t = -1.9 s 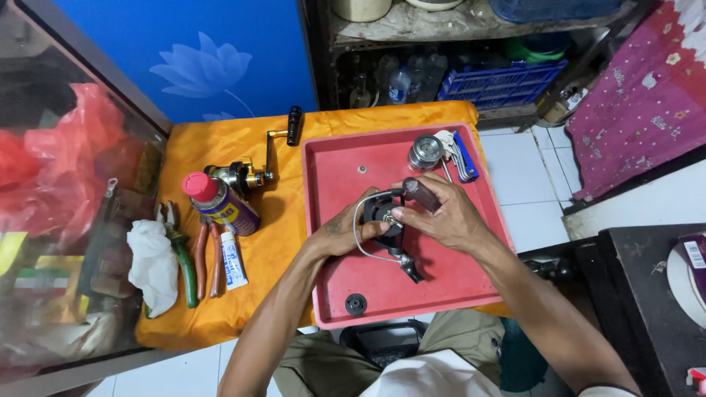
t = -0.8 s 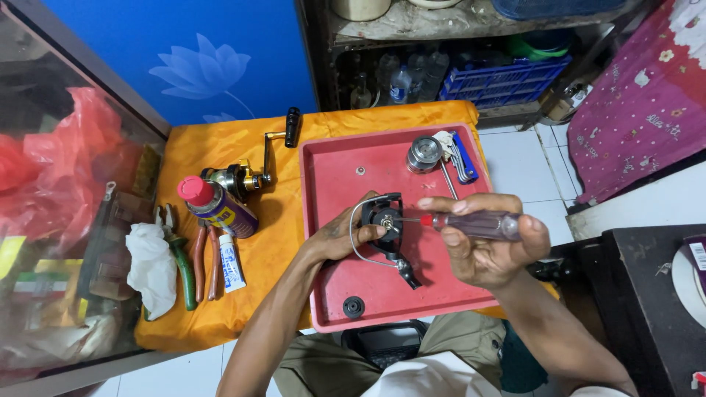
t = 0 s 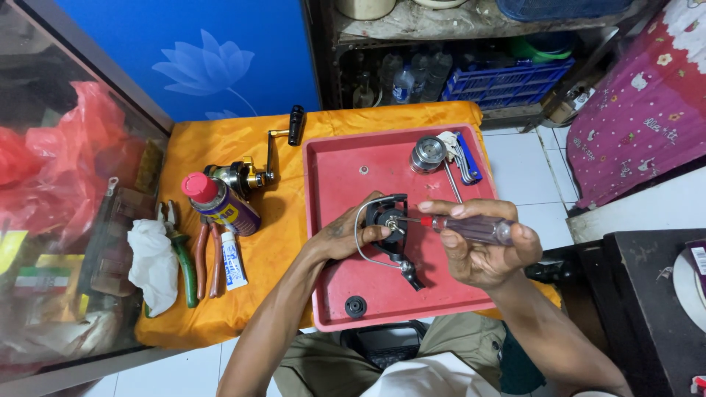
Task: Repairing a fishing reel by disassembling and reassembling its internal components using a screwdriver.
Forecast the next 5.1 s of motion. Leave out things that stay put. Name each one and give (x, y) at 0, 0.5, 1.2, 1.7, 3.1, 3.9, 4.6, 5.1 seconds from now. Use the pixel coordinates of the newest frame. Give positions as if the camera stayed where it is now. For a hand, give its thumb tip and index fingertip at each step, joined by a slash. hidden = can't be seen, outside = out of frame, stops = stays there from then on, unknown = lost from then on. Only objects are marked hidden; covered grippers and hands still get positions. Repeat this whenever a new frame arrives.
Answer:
screwdriver with translucent handle and red collar: (458, 226) (458, 226) (446, 232) (441, 232) (449, 206) stops
right hand: (455, 232)/(528, 228) (456, 232)/(528, 227) (449, 248)/(501, 245) (462, 260)/(476, 241) (472, 224)/(486, 205) (469, 213)/(494, 202) (469, 211)/(506, 202) (470, 220)/(498, 203)

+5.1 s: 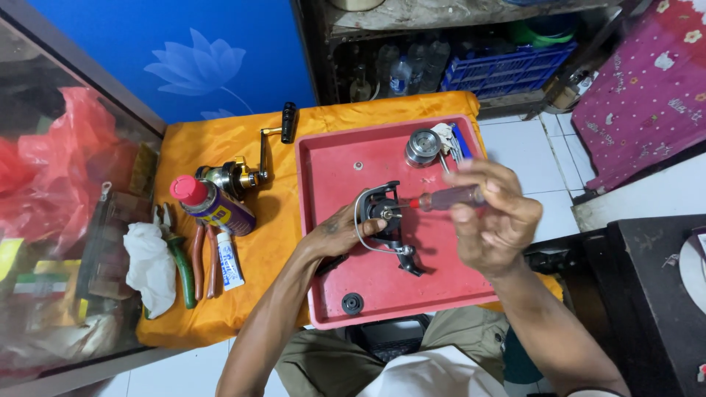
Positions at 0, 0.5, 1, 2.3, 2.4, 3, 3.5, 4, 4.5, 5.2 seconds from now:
screwdriver with translucent handle and red collar: (441, 200) (497, 202) (427, 228) (421, 230) (422, 229) (417, 222) (414, 227) (413, 229) (419, 226) (418, 237)
left hand: (391, 223)/(386, 207) (383, 223)/(387, 201) (371, 197)/(379, 212) (373, 203)/(378, 214) stops
right hand: (459, 214)/(487, 196) (547, 198)/(583, 184) (399, 230)/(399, 215) (397, 228)/(392, 218) (396, 227)/(391, 218) (396, 230)/(392, 211) (392, 226)/(390, 217) (392, 224)/(387, 218) (391, 229)/(389, 215) (393, 229)/(391, 223)

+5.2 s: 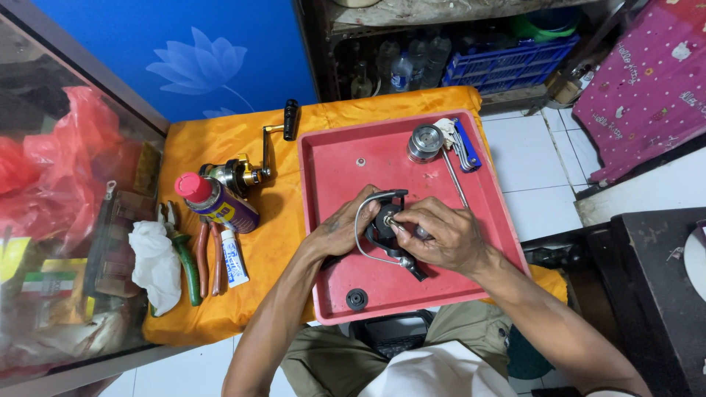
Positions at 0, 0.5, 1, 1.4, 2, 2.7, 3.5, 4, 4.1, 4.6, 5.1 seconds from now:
screwdriver with translucent handle and red collar: (422, 232) (424, 233) (425, 235) (424, 237) (421, 233) (420, 232) (417, 234) (482, 227) (519, 254) (461, 233) (443, 241)
left hand: (377, 202)/(386, 207) (385, 235)/(386, 205) (389, 239)/(388, 206) (388, 234)/(388, 206) (382, 224)/(389, 204) (386, 226)/(393, 203) (378, 238)/(395, 205) (381, 237)/(394, 216) (383, 234)/(391, 210) stops
right hand: (397, 225)/(396, 219) (397, 226)/(397, 222) (393, 227)/(396, 222) (394, 228)/(394, 221) (393, 226)/(388, 217) (395, 225)/(391, 219) (390, 226)/(383, 218) (493, 235)/(448, 222) (595, 250)/(525, 248) (494, 239)/(440, 233) (476, 264)/(453, 236)

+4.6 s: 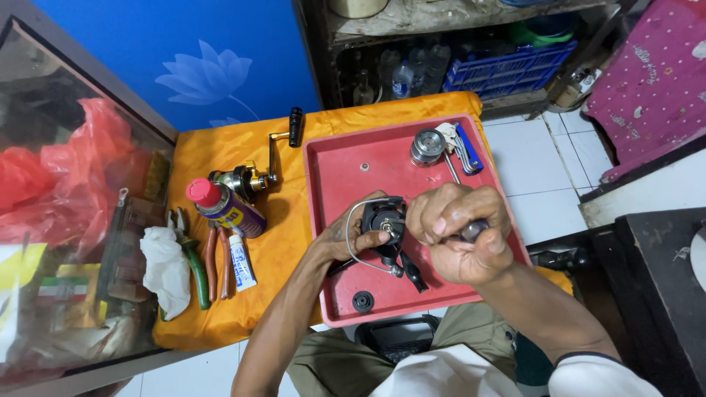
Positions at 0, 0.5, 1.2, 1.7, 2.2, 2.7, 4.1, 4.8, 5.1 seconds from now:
screwdriver with translucent handle and red collar: (463, 229) (446, 237) (453, 232) (459, 239) (475, 241) (416, 231) stops
right hand: (495, 233)/(443, 230) (478, 258)/(455, 232) (507, 253)/(465, 229) (522, 268)/(478, 240) (474, 269)/(457, 232) (401, 230)/(392, 221) (394, 231)/(391, 225) stops

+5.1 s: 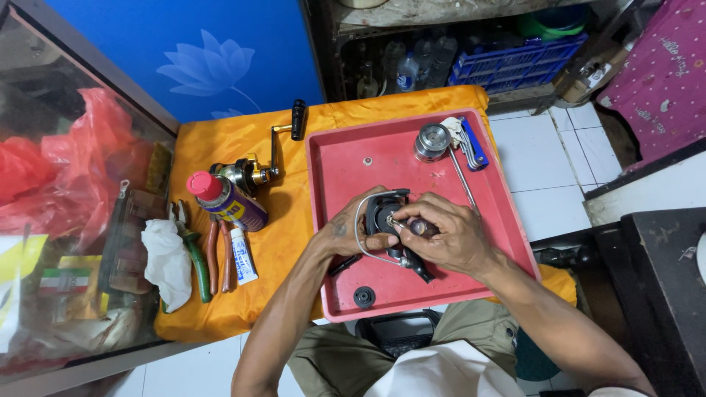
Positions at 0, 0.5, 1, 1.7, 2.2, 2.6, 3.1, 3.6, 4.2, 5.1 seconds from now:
screwdriver with translucent handle and red collar: (419, 227) (508, 229) (477, 227) (472, 221) (466, 209) (459, 194) (438, 199) (426, 199) (422, 197) (417, 200)
left hand: (399, 243)/(401, 210) (396, 241)/(400, 209) (395, 241)/(399, 208) (398, 236)/(397, 206) (401, 231)/(400, 202) (395, 226)/(393, 197) (396, 226)/(394, 200) stops
right hand: (396, 226)/(396, 217) (586, 245)/(510, 226) (536, 240)/(471, 231) (530, 230)/(472, 228) (525, 208)/(475, 206) (467, 209)/(455, 187) (468, 209)/(443, 191) (475, 195)/(461, 200) (454, 187)/(456, 195) (461, 185)/(447, 195)

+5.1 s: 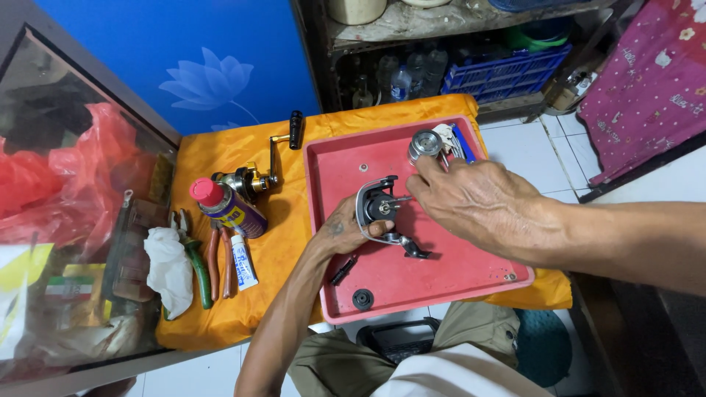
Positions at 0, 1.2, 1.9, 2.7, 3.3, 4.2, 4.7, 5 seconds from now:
screwdriver with translucent handle and red collar: (410, 197) (399, 227) (403, 228) (405, 217) (400, 225) (403, 223) (409, 203) (441, 195)
left hand: (392, 224)/(389, 206) (392, 230)/(388, 212) (389, 229)/(387, 210) (386, 230)/(389, 203) (390, 230)/(389, 208) (389, 224)/(385, 218) (393, 224)/(386, 220) (390, 225)/(385, 214)
right hand: (452, 183)/(439, 192) (397, 209)/(398, 202) (397, 206)/(396, 201) (401, 198)/(392, 194) (395, 203)/(390, 201) (396, 200)/(394, 199) (426, 206)/(398, 181) (425, 190)/(416, 181)

